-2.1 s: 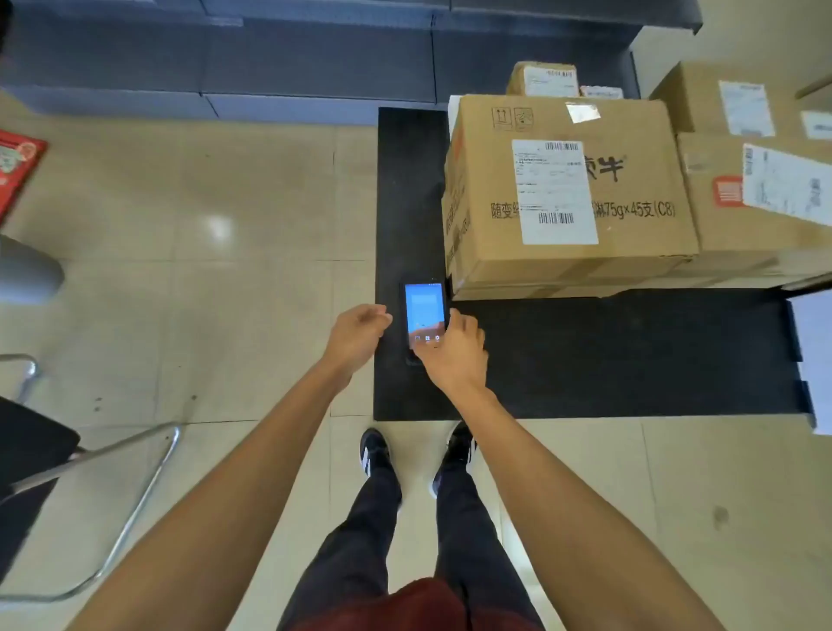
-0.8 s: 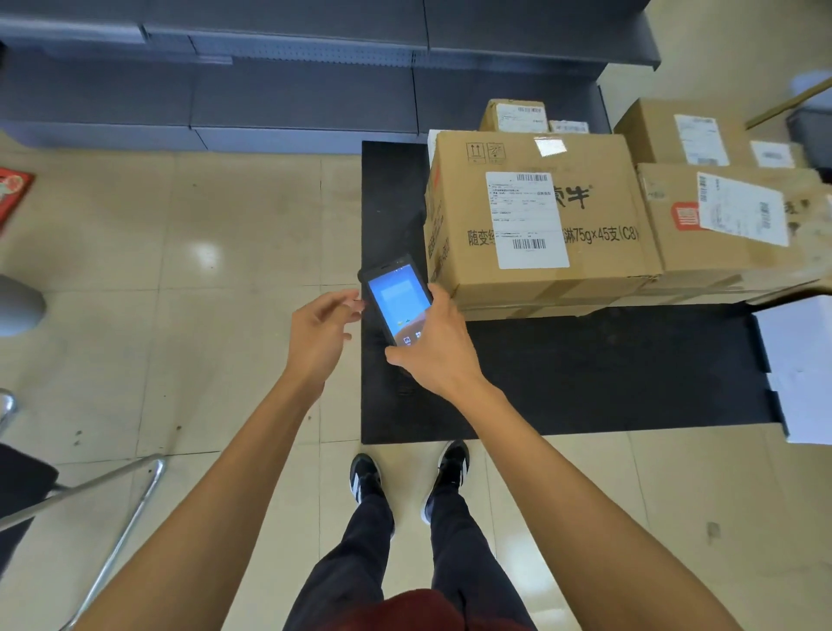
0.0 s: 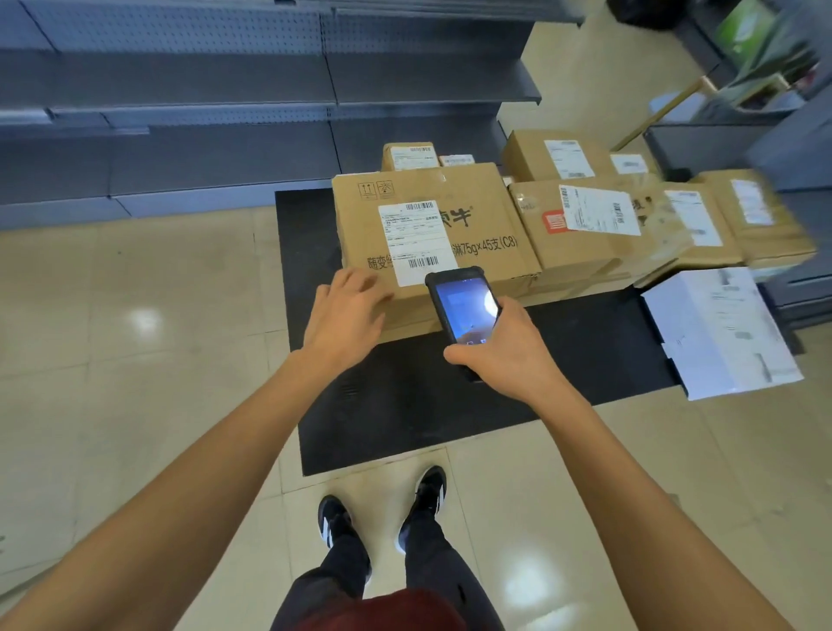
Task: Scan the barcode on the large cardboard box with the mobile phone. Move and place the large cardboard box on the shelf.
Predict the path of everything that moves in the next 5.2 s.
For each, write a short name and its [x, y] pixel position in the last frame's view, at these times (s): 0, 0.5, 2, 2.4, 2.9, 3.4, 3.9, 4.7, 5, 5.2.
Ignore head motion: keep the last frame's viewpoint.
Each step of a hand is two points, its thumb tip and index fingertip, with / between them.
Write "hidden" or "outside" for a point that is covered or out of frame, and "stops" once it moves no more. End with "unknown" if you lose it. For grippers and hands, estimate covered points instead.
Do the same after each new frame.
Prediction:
black mobile phone: [467, 316] [466, 335] [464, 314] [450, 350] [364, 402] [338, 398] [344, 409] stops
left hand: [378, 315]/[387, 291] [380, 322]/[387, 296] [379, 329]/[386, 293] [369, 335]/[369, 288] [308, 373]/[294, 335] [279, 402]/[268, 367] [301, 387]/[291, 353] [401, 312]/[390, 262] [395, 317]/[383, 273] [390, 320]/[378, 270]
right hand: [448, 352]/[485, 309] [449, 374]/[482, 338] [449, 349]/[476, 332] [437, 391]/[466, 356] [350, 444]/[386, 387] [317, 432]/[359, 389] [352, 410]/[372, 377] [510, 295]/[521, 253] [500, 308]/[512, 273] [488, 308]/[503, 257]

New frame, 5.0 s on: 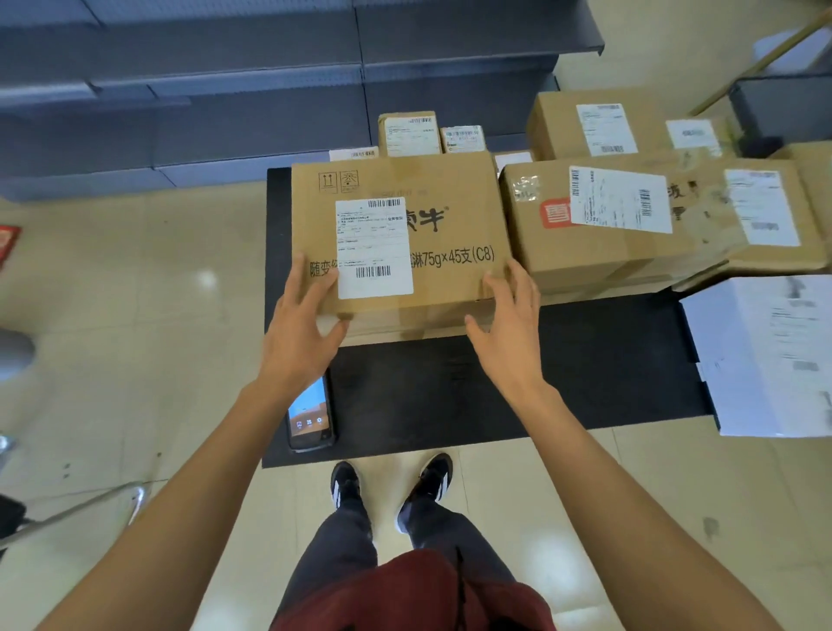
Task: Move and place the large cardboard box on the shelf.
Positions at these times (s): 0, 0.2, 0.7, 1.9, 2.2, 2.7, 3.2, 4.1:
large cardboard box with black print: [400, 241] [396, 244] [376, 231] outside outside outside outside outside
left hand: [346, 320]/[334, 271] [341, 324]/[328, 268] [316, 311]/[304, 248] [637, 308]/[731, 208] outside outside outside outside
right hand: [470, 318]/[488, 277] [456, 316]/[478, 258] [446, 308]/[465, 244] outside outside outside outside outside

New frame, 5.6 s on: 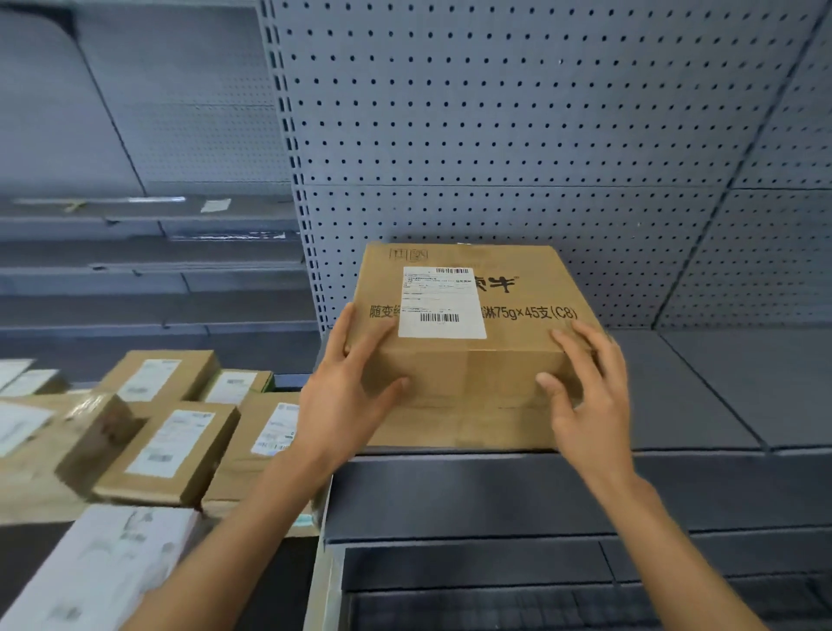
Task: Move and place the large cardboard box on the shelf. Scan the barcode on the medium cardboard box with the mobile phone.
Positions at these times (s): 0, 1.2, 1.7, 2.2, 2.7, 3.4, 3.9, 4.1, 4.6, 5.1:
large cardboard box with black print: [471, 338] [464, 322] [468, 326] [468, 326] hidden hidden hidden hidden hidden hidden
left hand: [406, 380]/[391, 319] [401, 352]/[384, 298] [397, 365]/[372, 311] [230, 485]/[205, 434] outside outside outside outside outside outside
right hand: [547, 369]/[555, 332] [525, 346]/[532, 306] [537, 362]/[535, 329] [343, 469]/[325, 437] outside outside outside outside outside outside

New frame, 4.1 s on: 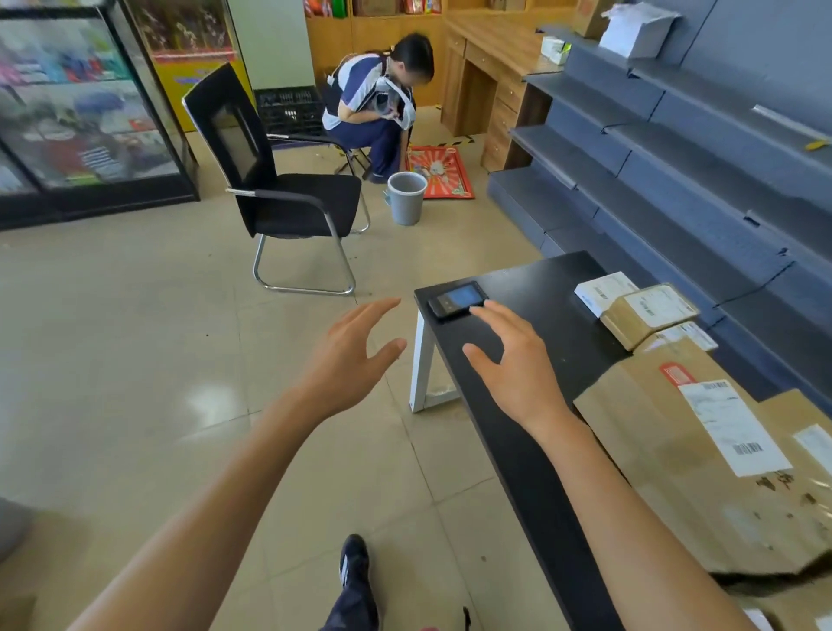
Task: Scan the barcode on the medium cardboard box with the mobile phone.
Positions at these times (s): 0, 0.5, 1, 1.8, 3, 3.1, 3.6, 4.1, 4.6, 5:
black mobile phone: [458, 301] [458, 301] [458, 301] [458, 301] [475, 305] [487, 306] [574, 343] [681, 439] [704, 464] [702, 462]
left hand: [399, 338]/[395, 297] [413, 269]/[419, 243] [452, 245]/[459, 228] [442, 262]/[451, 257] [453, 262]/[464, 260] [461, 263]/[472, 261] [548, 300]/[567, 296] [610, 363]/[637, 360] [622, 382]/[648, 384] [615, 380]/[642, 382]
right hand: [468, 345]/[472, 307] [461, 287]/[470, 264] [494, 270]/[502, 256] [454, 300]/[475, 299] [449, 306]/[492, 315] [458, 307]/[503, 316] [536, 336]/[593, 357] [632, 426]/[694, 460] [663, 450]/[722, 488] [660, 447]/[716, 486]

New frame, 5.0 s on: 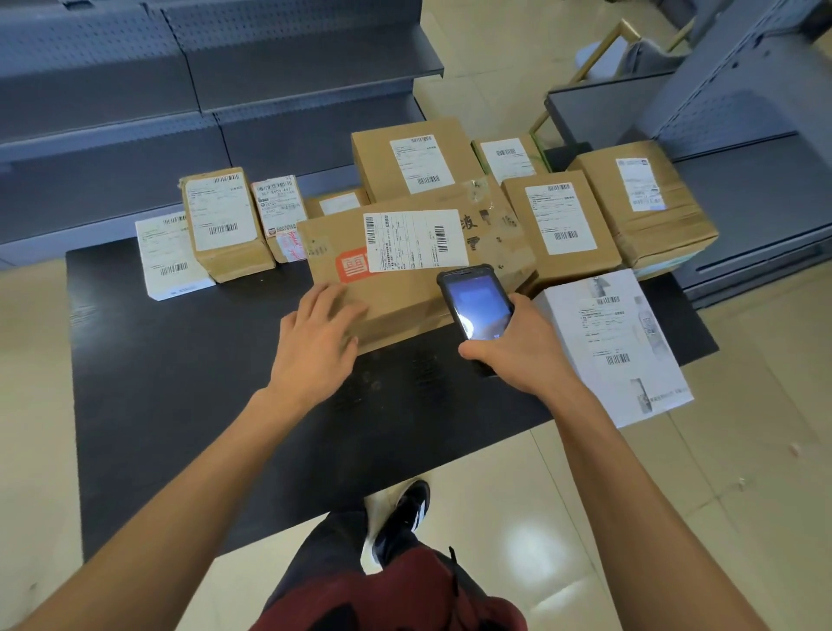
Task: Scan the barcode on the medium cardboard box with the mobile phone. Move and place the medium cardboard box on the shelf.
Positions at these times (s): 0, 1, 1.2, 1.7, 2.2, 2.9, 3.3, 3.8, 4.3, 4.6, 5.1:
black mobile phone: [477, 311] [332, 398] [306, 399] [316, 400] [326, 409] [326, 409] [326, 409] [326, 409] [326, 409] [326, 409] hidden
medium cardboard box with red logo: [416, 263] [416, 263] [416, 263] [416, 263] [416, 263] [417, 262] [415, 262] [435, 224] [564, 210] [679, 262] outside
left hand: [353, 343]/[360, 311] [230, 397]/[221, 364] [204, 421]/[192, 389] [205, 427]/[196, 399] [251, 397]/[246, 367] [371, 321]/[356, 271] [376, 325]/[356, 267] [361, 302]/[341, 233] [455, 274]/[461, 184] [577, 307]/[619, 223] outside
right hand: [462, 348]/[496, 305] [325, 444]/[351, 375] [298, 441]/[330, 378] [310, 439]/[341, 385] [333, 413]/[337, 381] [487, 292]/[505, 233] [485, 295]/[503, 240] [508, 286]/[549, 224] [645, 322]/[735, 262] [775, 399]/outside outside

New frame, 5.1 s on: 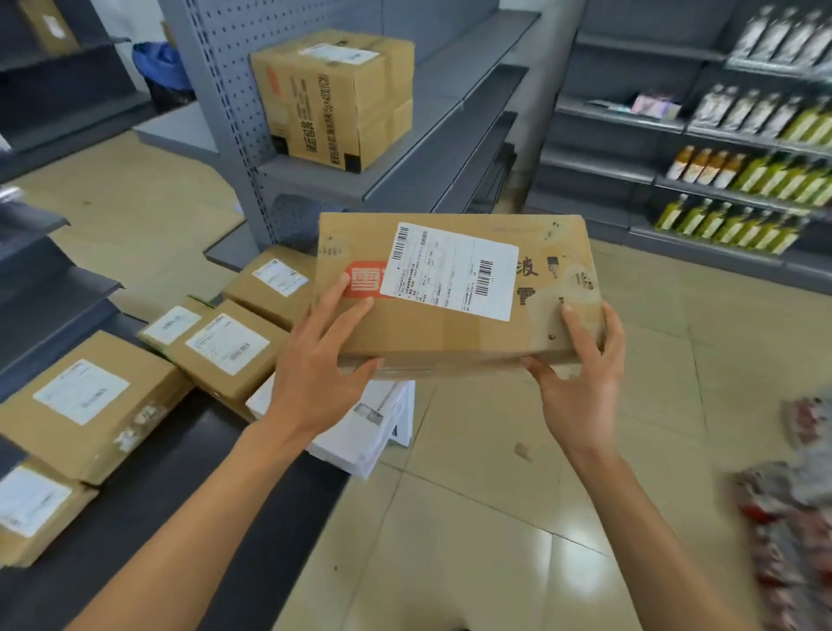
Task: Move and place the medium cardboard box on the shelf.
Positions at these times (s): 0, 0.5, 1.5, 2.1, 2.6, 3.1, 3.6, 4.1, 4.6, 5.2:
medium cardboard box with red logo: [455, 291] [566, 257] [597, 147] [608, 120] [595, 65] [588, 32] [529, 8] [450, 16] [421, 30] [416, 43]
left hand: [378, 361]/[367, 296] [496, 310]/[491, 249] [543, 176]/[547, 131] [568, 143]/[572, 103] [555, 90]/[556, 58] [558, 55]/[558, 26] [521, 35]/[515, 7] [460, 38]/[450, 8] [434, 36]/[423, 12] [425, 38]/[413, 22]
right hand: [525, 359]/[561, 309] [627, 329]/[670, 284] [632, 199]/[665, 163] [642, 154]/[666, 125] [625, 98]/[644, 71] [619, 57]/[636, 35] [562, 29]/[572, 6] [487, 28]/[488, 3] [453, 27]/[448, 4] [443, 31]/[438, 14]

